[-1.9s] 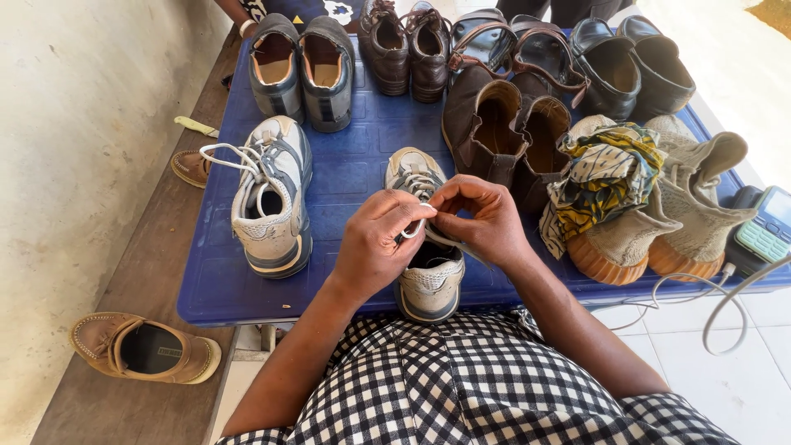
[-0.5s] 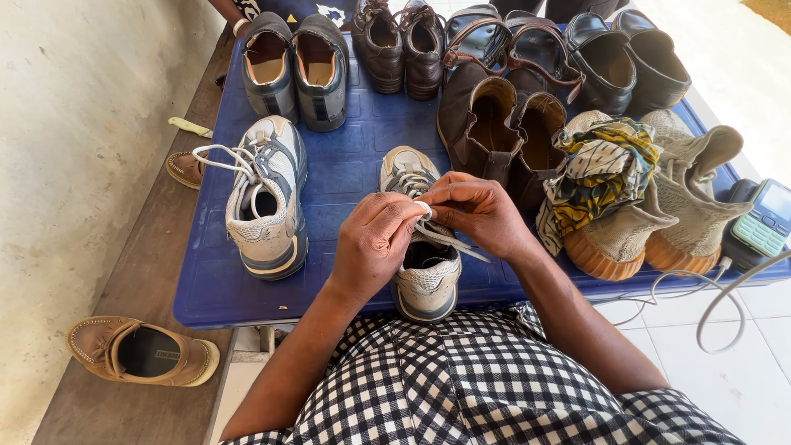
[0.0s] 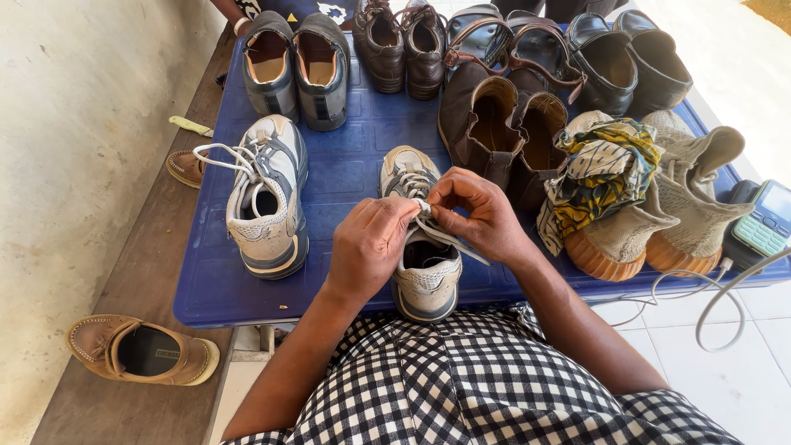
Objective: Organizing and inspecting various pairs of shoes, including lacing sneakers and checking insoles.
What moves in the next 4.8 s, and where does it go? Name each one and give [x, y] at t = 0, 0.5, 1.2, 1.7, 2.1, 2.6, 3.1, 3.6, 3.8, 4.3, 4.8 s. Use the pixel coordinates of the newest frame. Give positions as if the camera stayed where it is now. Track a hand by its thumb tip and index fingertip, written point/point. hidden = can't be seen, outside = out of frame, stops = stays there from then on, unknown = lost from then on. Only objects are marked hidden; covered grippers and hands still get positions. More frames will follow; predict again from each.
left hand: [413, 216]/[414, 204] [398, 229]/[394, 221] [396, 257]/[388, 253] [394, 262]/[389, 259] [391, 258]/[386, 254] [387, 250]/[388, 240] [381, 254]/[380, 253] [400, 232]/[399, 224] [415, 235]/[413, 225] [423, 246]/[423, 234] [431, 285]/[426, 253]
right hand: [431, 214]/[432, 207] [450, 199]/[452, 194] [445, 193]/[452, 187] [446, 191]/[451, 186] [444, 194]/[448, 188] [436, 204]/[428, 194] [451, 179]/[444, 175] [433, 221]/[432, 187] [443, 240]/[444, 203] [444, 241]/[433, 227] [434, 248]/[414, 229]

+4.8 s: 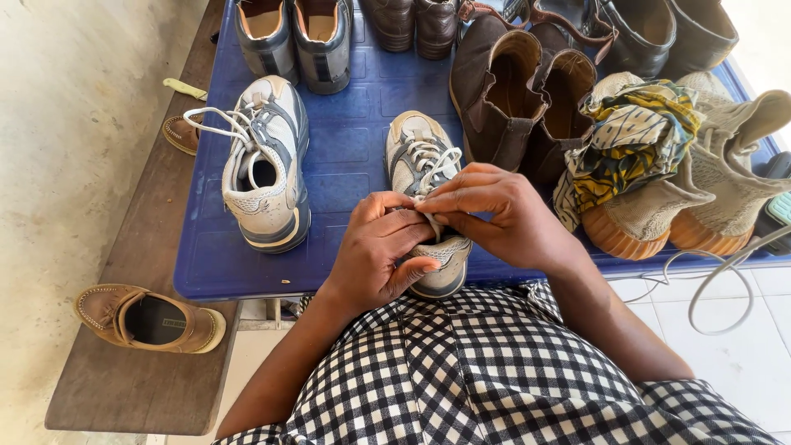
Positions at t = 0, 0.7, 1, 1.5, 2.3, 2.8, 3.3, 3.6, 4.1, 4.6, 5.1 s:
right hand: [444, 223]/[423, 203] [440, 219]/[436, 199] [435, 218]/[423, 193] [443, 229]/[432, 211] [441, 225]/[443, 217] [447, 227]/[441, 214] [444, 227]/[441, 215] [443, 223]/[450, 214] [437, 219]/[439, 187] [433, 219]/[420, 172] [437, 207]/[421, 173]

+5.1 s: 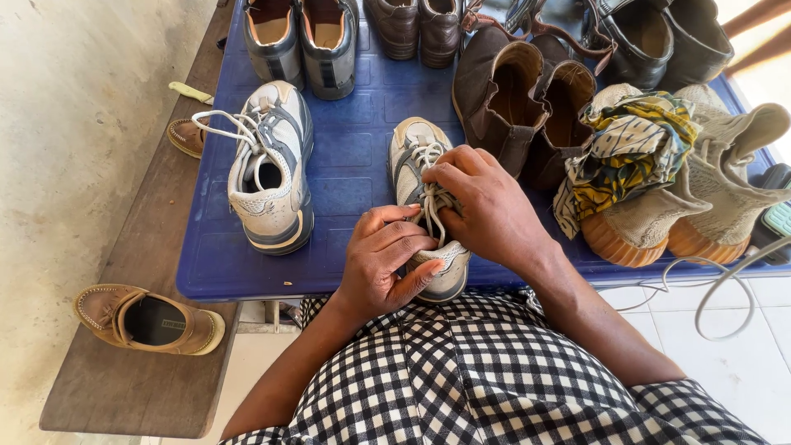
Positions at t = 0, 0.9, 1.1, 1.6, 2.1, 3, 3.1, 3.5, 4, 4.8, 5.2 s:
white and gray sneaker: [429, 208] [430, 207] [429, 206] [427, 203] [416, 195] [337, 163] [332, 161] [310, 156] [304, 150] [310, 156] [310, 156]
white and gray sneaker: [271, 166] [271, 166] [271, 166] [271, 166] [271, 166] [259, 148] [254, 147] [234, 141] [232, 137] [241, 157] [241, 157]
dark gray slip-on shoe: [272, 35] [272, 35] [272, 35] [272, 35] [272, 35] [272, 35] [272, 35] [272, 35] [272, 35] [264, 21] [268, 19]
dark gray slip-on shoe: [329, 40] [329, 40] [329, 40] [329, 40] [329, 40] [329, 40] [329, 40] [329, 40] [329, 40] [316, 19] [320, 11]
left hand: [445, 265]/[435, 245] [447, 271]/[433, 247] [451, 275]/[432, 247] [447, 268]/[429, 241] [432, 250]/[411, 229] [298, 192]/[260, 166] [290, 188]/[255, 165] [264, 182]/[228, 163] [259, 177]/[222, 157] [287, 57]/[267, 26] [289, 64]/[275, 35]
right hand: [442, 212]/[428, 178] [439, 213]/[432, 152] [440, 218]/[436, 143] [445, 226]/[435, 170] [427, 279]/[426, 228] [346, 240]/[353, 203] [339, 236]/[349, 199] [312, 230]/[319, 189] [302, 220]/[306, 175] [305, 68]/[324, 37] [314, 63]/[313, 33]

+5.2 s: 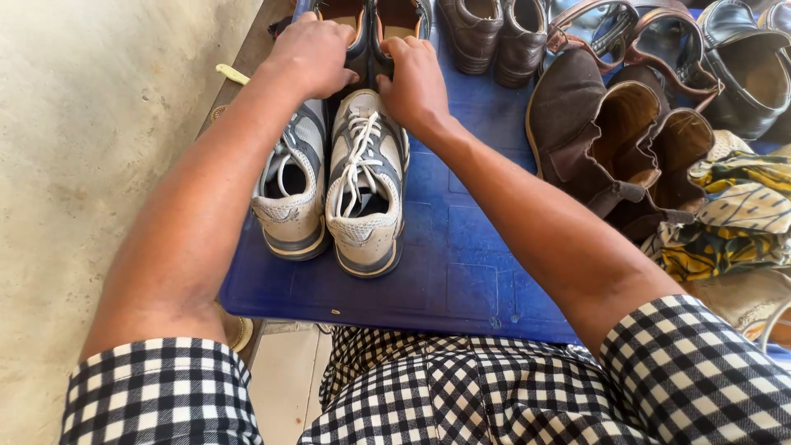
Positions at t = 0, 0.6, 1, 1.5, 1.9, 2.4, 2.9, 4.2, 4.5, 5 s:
dark gray slip-on shoe: [341, 30] [324, 29] [320, 54] stops
dark gray slip-on shoe: [400, 27] [381, 24] [378, 53] stops
tan tassel loafer: [239, 331] [239, 331] [239, 331] [239, 331] [239, 331] [239, 331] [95, 348] [287, 258] [488, 226] [504, 232]
black insole: [178, 329] [178, 329] [178, 329] [178, 329] [178, 329] [178, 329] [148, 327] [331, 316] [500, 314] [509, 318]
left hand: [352, 77]/[341, 43] [310, 59]/[307, 50] [323, 68]/[298, 30] [295, 125]/[273, 105] [231, 172]/[222, 141] [198, 324]/[170, 308] [207, 344]/[195, 339] [366, 419]/[358, 408] [495, 393]/[415, 263] [454, 268]/[481, 237]
right hand: [380, 80]/[385, 48] [360, 75]/[351, 56] [345, 92]/[355, 58] [369, 117]/[357, 110] [315, 182]/[321, 139] [201, 382]/[177, 364] [179, 405]/[166, 390] [353, 338]/[346, 241] [515, 322]/[507, 252] [522, 318]/[514, 255]

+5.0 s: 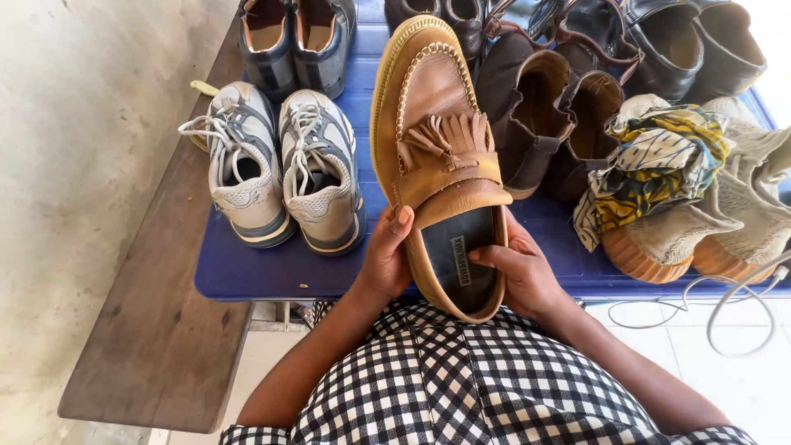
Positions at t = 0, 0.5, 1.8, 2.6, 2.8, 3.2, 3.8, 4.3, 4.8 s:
tan tassel loafer: [442, 171] [425, 174] [434, 183] [444, 186] [445, 188] [454, 194] [454, 191] [418, 179] [408, 176]
black insole: [462, 253] [454, 250] [479, 284] [487, 280] [491, 291] [491, 298] [508, 289] [511, 267] [528, 267]
left hand: [405, 210]/[434, 187] [396, 210]/[424, 185] [425, 268]/[423, 207] [418, 259]/[447, 220] [421, 266]/[443, 217] [432, 278]/[450, 214] [430, 265]/[444, 208] [394, 225]/[422, 197] [380, 213]/[418, 192]
right hand: [476, 255]/[466, 201] [471, 239]/[492, 187] [490, 256]/[494, 225] [481, 253]/[481, 223] [474, 275]/[473, 236] [476, 287]/[473, 254] [496, 268]/[499, 250] [526, 277]/[525, 273] [578, 286]/[561, 278]

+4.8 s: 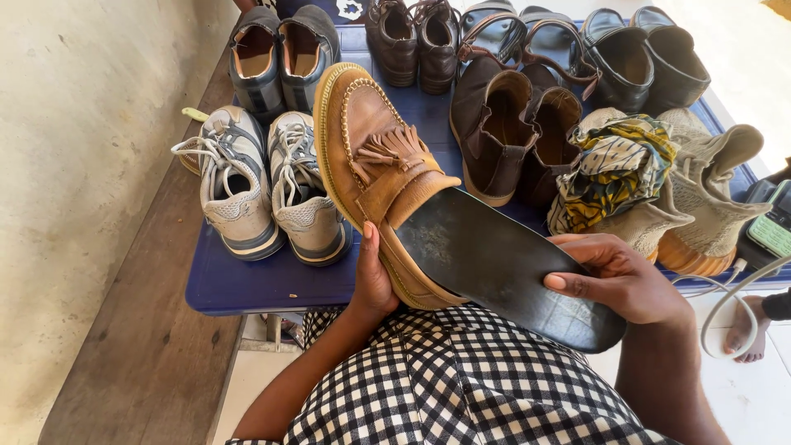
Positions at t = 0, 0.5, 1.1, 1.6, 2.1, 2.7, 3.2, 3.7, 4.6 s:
tan tassel loafer: [386, 185] [375, 186] [403, 203] [392, 202] [427, 291] [426, 283] stops
black insole: [504, 267] [529, 261] [459, 167] [443, 184] [431, 211] [430, 214] [410, 117] [421, 119] [395, 134]
left hand: [364, 224]/[401, 203] [348, 213]/[388, 188] [384, 215]/[420, 203] [422, 230]/[376, 189] [413, 227]/[388, 190] [406, 227]/[397, 186] [428, 212]/[435, 196] [421, 182]/[423, 160] [427, 204]/[419, 187]
right hand: [553, 284]/[537, 278] [609, 278]/[585, 271] [500, 213]/[480, 204] [481, 225]/[463, 222] [478, 249]/[460, 253] [480, 249]/[462, 253] [443, 206]/[430, 193] [436, 223]/[425, 200] [437, 231]/[425, 221]

